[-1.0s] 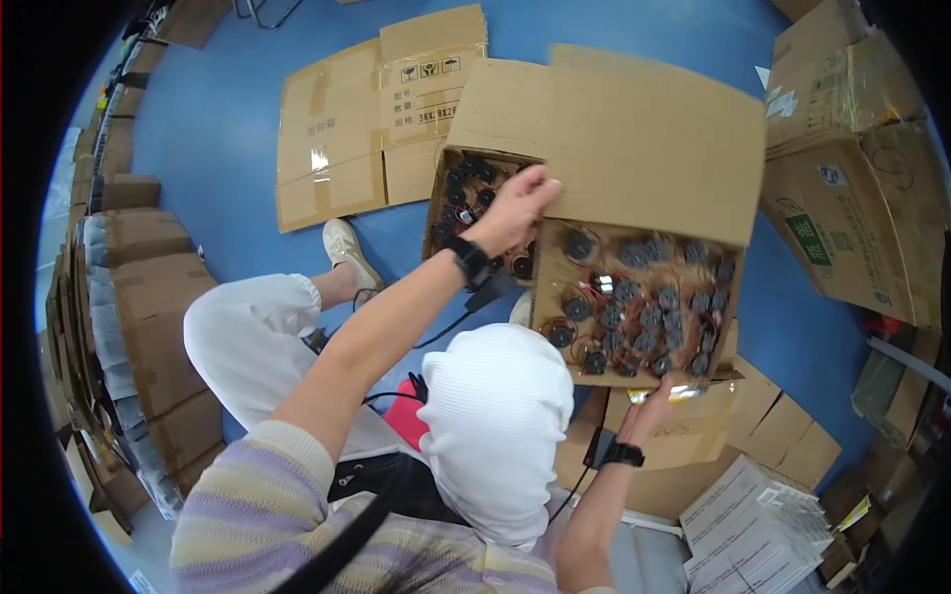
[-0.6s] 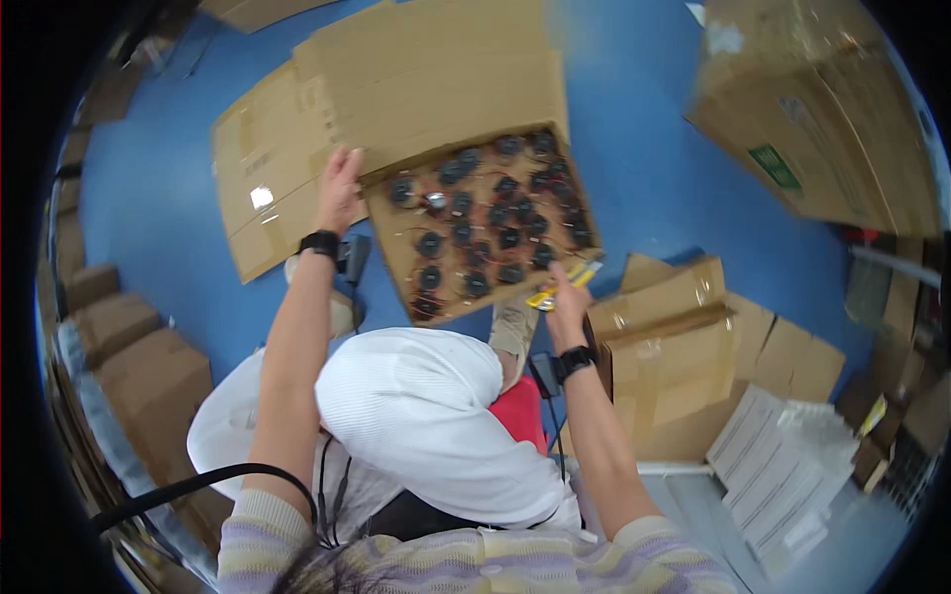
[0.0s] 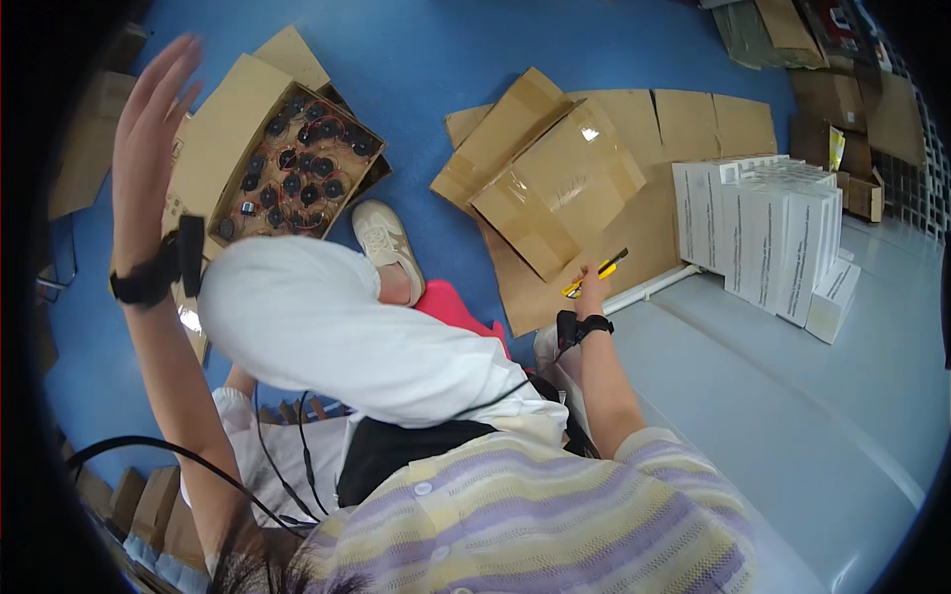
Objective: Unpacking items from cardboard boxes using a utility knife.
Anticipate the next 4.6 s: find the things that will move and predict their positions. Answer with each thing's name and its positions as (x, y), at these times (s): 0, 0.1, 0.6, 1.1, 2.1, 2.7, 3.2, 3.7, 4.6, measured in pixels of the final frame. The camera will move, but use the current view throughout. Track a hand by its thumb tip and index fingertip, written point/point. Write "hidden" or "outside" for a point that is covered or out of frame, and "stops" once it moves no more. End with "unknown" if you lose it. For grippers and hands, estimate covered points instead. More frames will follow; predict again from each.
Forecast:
yellow utility knife: (597, 273) (588, 276) (526, 264) (495, 255) (586, 284) (579, 254) (510, 301) (582, 255) (544, 255)
taped cardboard box with handwriting: (559, 187) (559, 187) (530, 167) (528, 167) (540, 173) (525, 171) (516, 169) (529, 171) (529, 168)
left hand: (179, 79)/(196, 51) (310, 21)/outside (496, 184)/(484, 164) (475, 219)/(465, 207) (486, 212)/(470, 199) (476, 208)/(462, 200) (471, 202)/(461, 196) (480, 203)/(472, 200) (471, 194)/(462, 194)
right hand: (585, 254)/(580, 262) (579, 258)/(574, 266) (528, 254)/(515, 261) (493, 264)/(500, 249) (563, 281)/(563, 281) (594, 246)/(583, 243) (534, 280)/(523, 291) (594, 244)/(583, 245) (562, 241)/(553, 243)

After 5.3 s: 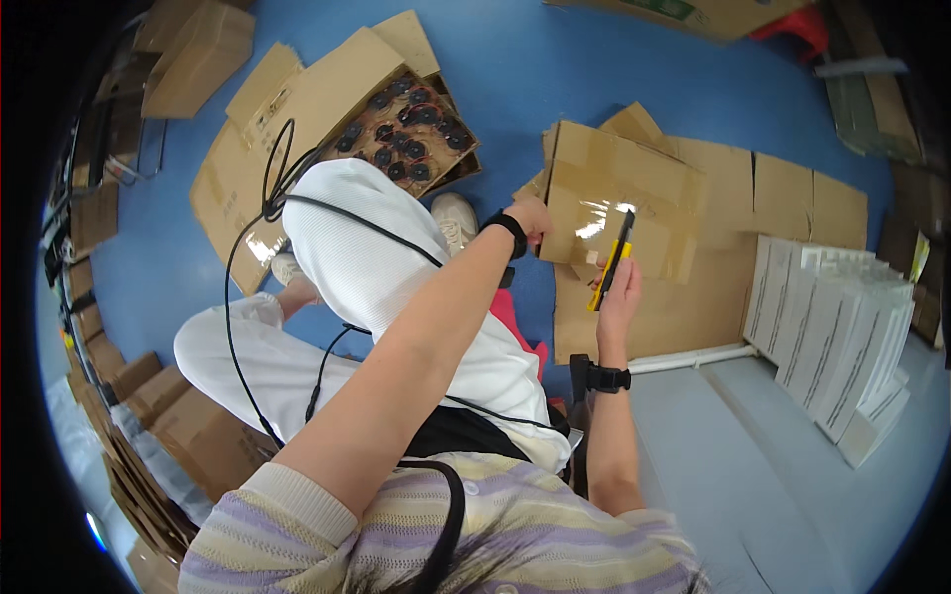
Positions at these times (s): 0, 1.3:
yellow utility knife: (612, 260) (556, 149)
left hand: (555, 233)/(545, 237) (567, 211)/(573, 216)
right hand: (625, 258)/(613, 256) (555, 145)/(550, 150)

